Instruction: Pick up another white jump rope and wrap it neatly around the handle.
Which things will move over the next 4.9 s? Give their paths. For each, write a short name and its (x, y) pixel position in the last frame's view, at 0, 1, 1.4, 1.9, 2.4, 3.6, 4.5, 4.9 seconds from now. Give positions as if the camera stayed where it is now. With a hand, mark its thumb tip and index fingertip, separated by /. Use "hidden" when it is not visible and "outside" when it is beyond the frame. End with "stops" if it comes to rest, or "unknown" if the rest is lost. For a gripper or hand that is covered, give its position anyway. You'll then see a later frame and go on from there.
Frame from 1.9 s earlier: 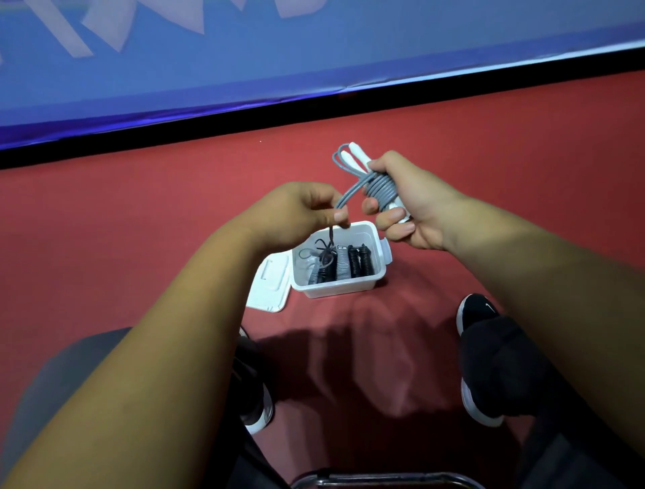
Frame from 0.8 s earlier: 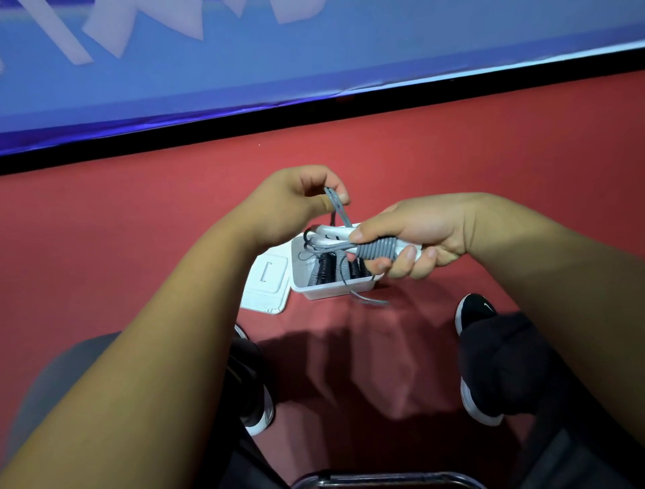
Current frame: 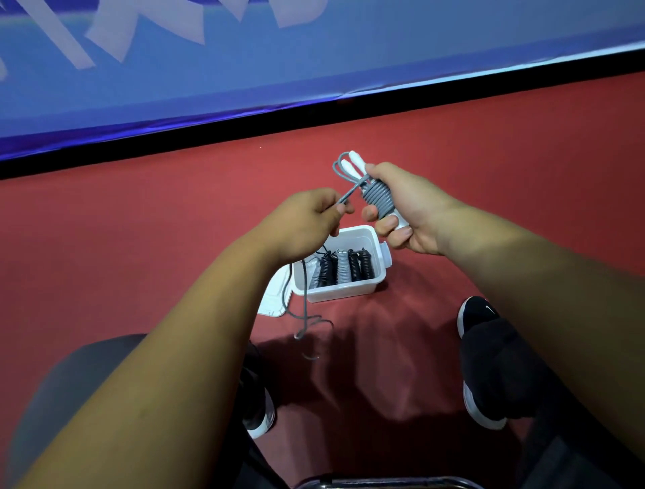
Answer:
jump rope with white handles and gray cord: (376, 192) (367, 228) (376, 259) (376, 214) (383, 198) (372, 209) (372, 204) (381, 190)
left hand: (343, 205)/(349, 215) (329, 230)/(332, 241) (333, 224)/(341, 224) (334, 236)/(345, 227) (341, 188)/(349, 203) (336, 230)/(346, 229) (345, 229)/(354, 240) (347, 221)/(352, 210)
right hand: (365, 170)/(367, 194) (355, 219)/(346, 264) (353, 241)/(355, 276) (362, 192)/(362, 215) (368, 173)/(365, 198) (357, 190)/(356, 211) (359, 192)/(360, 209) (370, 170)/(364, 190)

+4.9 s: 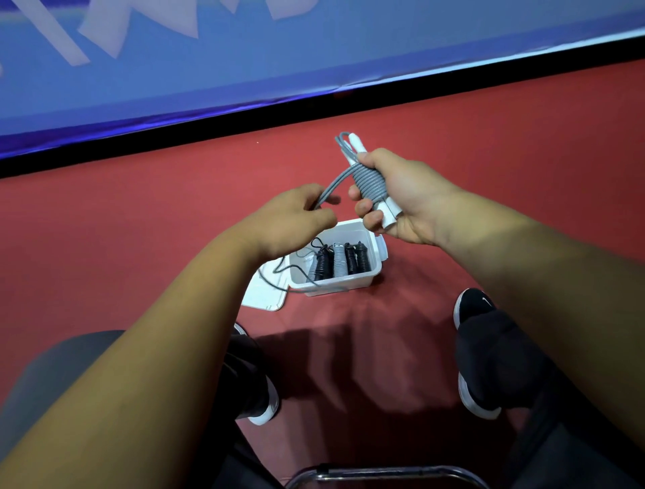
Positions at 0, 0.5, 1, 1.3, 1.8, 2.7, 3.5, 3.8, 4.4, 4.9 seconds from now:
jump rope with white handles and gray cord: (369, 180) (373, 184) (372, 186) (374, 184) (353, 200) (364, 218) (377, 186) (377, 181) (358, 218) (358, 247)
left hand: (335, 212)/(341, 201) (390, 220)/(356, 170) (384, 216)/(356, 201) (348, 156)/(339, 191) (322, 213)/(332, 218) (311, 224)/(321, 217) (327, 165)/(336, 192) (335, 194)/(337, 208) (323, 213)/(325, 231) (321, 207)/(333, 209)
right hand: (357, 161)/(352, 181) (369, 164)/(354, 179) (370, 168)/(353, 182) (365, 162)/(356, 178) (330, 186)/(335, 208) (340, 218)/(347, 223) (361, 149)/(359, 183) (360, 137)/(359, 173) (329, 198)/(331, 229) (325, 225)/(335, 247)

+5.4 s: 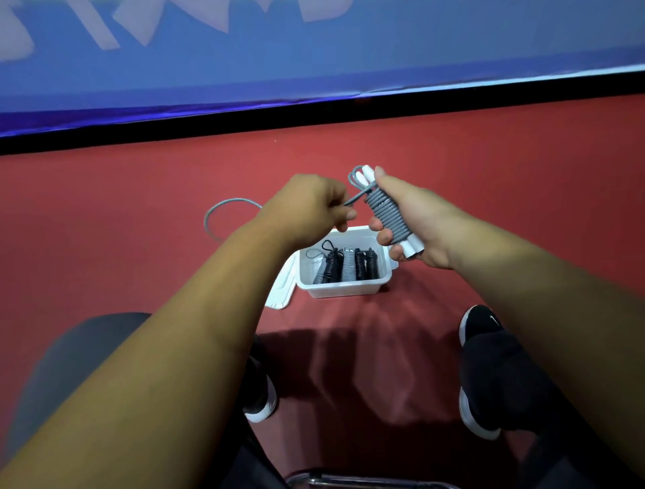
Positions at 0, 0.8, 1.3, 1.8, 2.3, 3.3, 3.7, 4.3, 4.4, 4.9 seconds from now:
jump rope with white handles and gray cord: (387, 213) (388, 217) (383, 268) (393, 221) (396, 213) (397, 222) (393, 271) (390, 238) (387, 232) (393, 217)
left hand: (349, 211)/(341, 219) (357, 220)/(361, 222) (353, 220)/(361, 215) (354, 211)/(351, 217) (347, 175)/(358, 192) (337, 217)/(334, 216) (343, 221)/(356, 223) (338, 232)/(348, 216) (344, 235)/(341, 217) (350, 172)/(354, 190)
right hand: (371, 170)/(368, 204) (365, 187)/(365, 225) (347, 245)/(338, 276) (374, 181)/(367, 212) (379, 168)/(369, 205) (368, 189)/(361, 233) (354, 243)/(347, 287) (368, 195)/(364, 222) (363, 185)/(356, 213) (380, 167)/(367, 204)

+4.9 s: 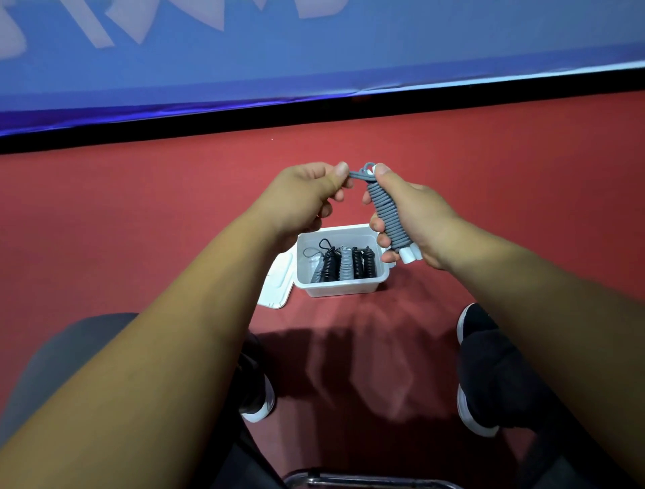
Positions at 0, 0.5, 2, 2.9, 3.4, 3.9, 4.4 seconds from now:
jump rope with white handles and gray cord: (389, 215) (397, 204) (384, 249) (387, 248) (384, 253) (388, 250) (390, 257)
left hand: (345, 170)/(350, 188) (347, 196)/(352, 184) (348, 203)/(348, 196) (353, 219)/(359, 213) (352, 218)/(353, 203) (349, 213)/(351, 212) (354, 221)/(348, 205)
right hand: (376, 164)/(363, 201) (387, 154)/(369, 192) (364, 190)/(350, 230) (365, 197)/(359, 222) (363, 202)/(354, 224) (362, 201)/(357, 219) (358, 208)/(355, 223)

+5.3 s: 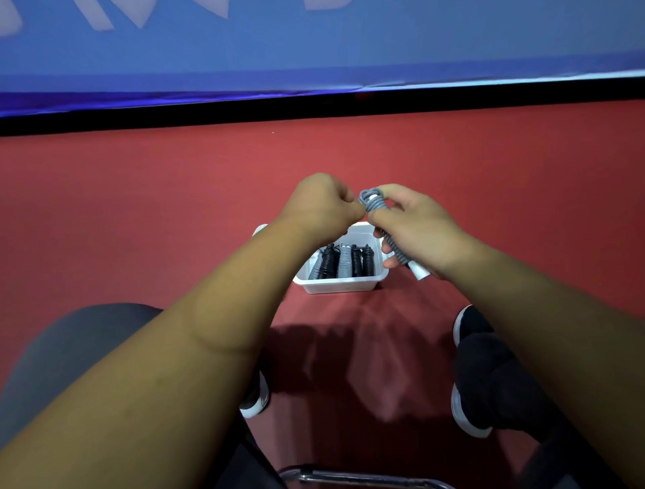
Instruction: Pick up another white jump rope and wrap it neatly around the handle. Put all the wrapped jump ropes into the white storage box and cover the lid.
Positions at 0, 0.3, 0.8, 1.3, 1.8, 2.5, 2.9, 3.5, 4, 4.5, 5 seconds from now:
jump rope with white handles and gray cord: (391, 235) (386, 223) (392, 228) (389, 232) (388, 249) (373, 205) (356, 223) (362, 258) (359, 257) stops
left hand: (357, 209)/(352, 216) (342, 212)/(347, 207) (358, 202)/(351, 208) (351, 218)/(353, 213) (344, 220)/(344, 212) (330, 177)/(339, 173) (331, 204)/(333, 200) (342, 246)/(346, 233) (298, 246)/(305, 243) (264, 298)/(271, 290) (263, 320)/(270, 315)
right hand: (369, 214)/(360, 200) (373, 209)/(360, 200) (368, 215)/(365, 188) (370, 213)/(373, 204) (362, 239)/(376, 226) (352, 188)/(357, 197) (349, 225)/(357, 225) (372, 251)/(372, 252) (343, 250)/(341, 255) (287, 289)/(283, 293) (294, 302)/(288, 307)

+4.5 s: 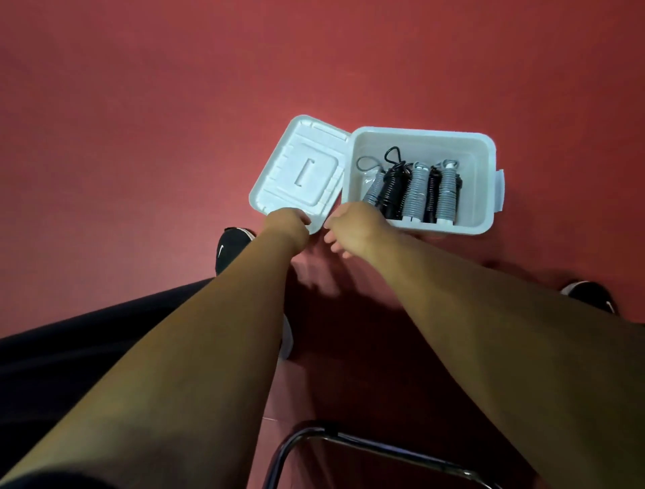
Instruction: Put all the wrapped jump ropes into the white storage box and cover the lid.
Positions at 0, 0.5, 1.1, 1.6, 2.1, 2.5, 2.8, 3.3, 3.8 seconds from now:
white storage box lid: (302, 172) (302, 172) (289, 197) (353, 225) (425, 175) (422, 173) (411, 181) stops
left hand: (297, 232)/(308, 221) (294, 259)/(302, 249) (286, 235)/(286, 234) (311, 154)/(312, 140) (362, 145)/(356, 87) (358, 161)/(357, 153) (346, 166)/(342, 158) (345, 172)/(338, 154) (345, 176)/(339, 155)
right hand: (334, 226)/(327, 232) (340, 244)/(329, 249) (357, 228)/(352, 234) (412, 203)/(432, 213) (539, 173)/(528, 168) (517, 163)/(511, 142) (494, 173)/(493, 156) (488, 172)/(487, 188) (499, 174)/(505, 170)

